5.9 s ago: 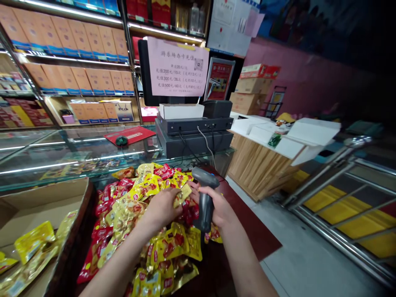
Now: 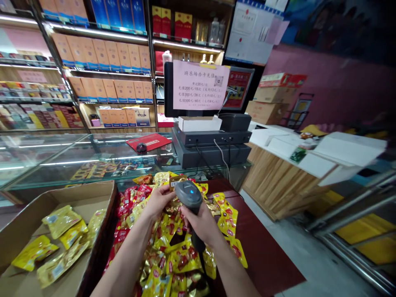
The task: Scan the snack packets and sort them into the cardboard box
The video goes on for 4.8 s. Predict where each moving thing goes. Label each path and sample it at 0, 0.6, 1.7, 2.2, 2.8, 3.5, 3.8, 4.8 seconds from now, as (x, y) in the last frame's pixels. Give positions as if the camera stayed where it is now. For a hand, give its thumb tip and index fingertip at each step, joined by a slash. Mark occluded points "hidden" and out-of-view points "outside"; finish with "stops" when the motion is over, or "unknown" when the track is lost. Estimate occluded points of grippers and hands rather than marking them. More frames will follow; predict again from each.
black barcode scanner: (192, 207) (182, 193) (141, 186) (132, 187) (184, 216) (211, 239) (210, 220) (196, 202)
shiny gold snack packet: (174, 190) hidden (125, 186) (112, 201) (96, 222) stops
yellow snack packet: hidden hidden hidden hidden hidden (188, 247) (177, 210) (178, 172)
right hand: (181, 207)/(184, 213) (173, 192)/(176, 200) (131, 180)/(134, 182) (121, 182)/(120, 182) (174, 216)/(172, 212) (203, 238)/(199, 227) (201, 218)/(199, 209) (184, 200)/(183, 196)

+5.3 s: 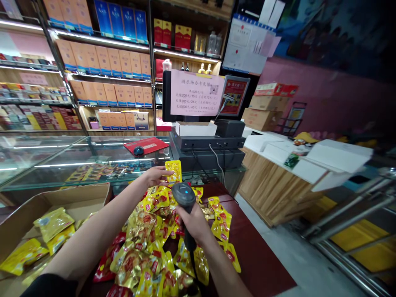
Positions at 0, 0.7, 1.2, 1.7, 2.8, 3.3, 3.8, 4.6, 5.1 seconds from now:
black barcode scanner: (186, 207) (188, 194) (132, 187) (109, 194) (187, 267) (192, 247) (193, 223) (194, 193) (194, 194)
yellow snack packet: (173, 172) (171, 183) (117, 190) (83, 214) stops
yellow snack packet: hidden hidden hidden hidden (152, 282) (163, 256) (175, 203) (175, 187) (173, 191)
left hand: (175, 175)/(173, 171) (173, 181)/(171, 180) (90, 171)/(109, 182) (52, 184)/(74, 193) (148, 286)/(150, 271) (164, 243)/(158, 236) (177, 196)/(174, 190) (180, 181)/(175, 178) (178, 185)/(175, 183)
right hand: (177, 207)/(177, 210) (181, 188)/(182, 186) (122, 184)/(126, 186) (99, 190)/(100, 192) (182, 277)/(178, 269) (184, 252)/(180, 240) unknown

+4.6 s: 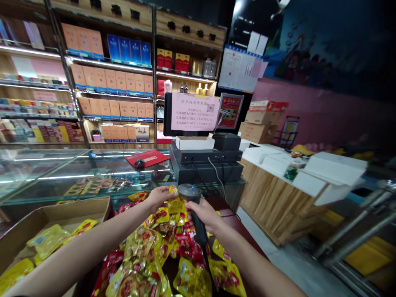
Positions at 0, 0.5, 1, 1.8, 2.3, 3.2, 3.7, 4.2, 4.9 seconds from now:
black barcode scanner: (194, 207) (194, 208) (165, 208) (131, 209) (189, 223) (176, 265) (188, 232) (191, 224) (191, 232)
yellow snack packet: (175, 200) (173, 205) (142, 213) (82, 230) (54, 261) stops
shiny gold snack packet: hidden hidden hidden hidden hidden (153, 267) (169, 227) (173, 221) (171, 199)
left hand: (180, 195)/(176, 191) (178, 199)/(176, 197) (137, 198)/(143, 205) (93, 207)/(102, 209) (149, 216)/(152, 215) (144, 290)/(152, 267) (168, 217)/(173, 219) (174, 212)/(175, 213) (174, 195)/(170, 194)
right hand: (185, 205)/(187, 208) (186, 205)/(186, 202) (155, 206)/(156, 205) (124, 204)/(121, 203) (181, 219)/(180, 216) (167, 269)/(163, 254) (182, 228)/(178, 218) (183, 223)/(183, 218) (181, 233)/(184, 238)

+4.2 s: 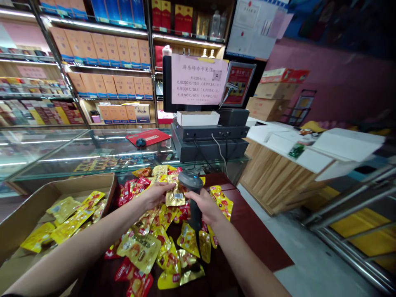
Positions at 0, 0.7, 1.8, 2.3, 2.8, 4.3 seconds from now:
black barcode scanner: (193, 195) (193, 202) (93, 189) (150, 187) (179, 225) (198, 211)
shiny gold snack packet: (175, 192) (173, 173) (70, 198) (62, 213) (52, 231) (52, 231)
shiny gold snack packet: hidden hidden hidden hidden (147, 215) (172, 204)
left hand: (176, 185)/(177, 186) (176, 170)/(172, 169) (42, 174)/(63, 184) (116, 179)/(128, 187) (142, 206)/(145, 202) (175, 205)/(172, 199)
right hand: (185, 194)/(185, 190) (183, 202)/(187, 206) (81, 189)/(81, 187) (142, 187)/(142, 185) (170, 227)/(168, 218) (190, 211)/(188, 199)

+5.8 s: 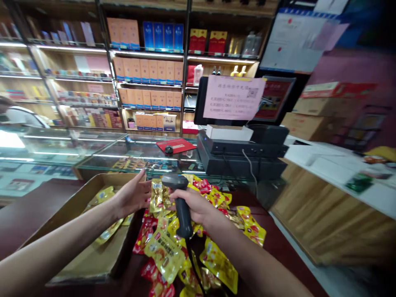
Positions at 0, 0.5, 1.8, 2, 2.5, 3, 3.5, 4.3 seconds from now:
black barcode scanner: (179, 198) (134, 193) (209, 236) (209, 226) (212, 208) (222, 211) (218, 216) (202, 188)
shiny gold snack packet: (160, 196) (110, 204) (117, 216) (117, 216) hidden hidden hidden hidden
yellow snack packet: hidden hidden (184, 221) (186, 222) (191, 201) (201, 179) (204, 175) (183, 180)
left hand: (148, 170)/(162, 181) (91, 171)/(111, 179) (182, 206)/(184, 210) (186, 205)/(188, 208) (195, 203)/(193, 193) (203, 180)/(199, 176) (206, 175)/(202, 172) (183, 173)/(181, 174)
right hand: (171, 196)/(171, 193) (123, 191)/(123, 189) (200, 232)/(197, 226) (200, 224)/(196, 215) (204, 207)/(203, 203) (211, 208)/(211, 206) (206, 213)/(209, 215) (194, 181)/(194, 179)

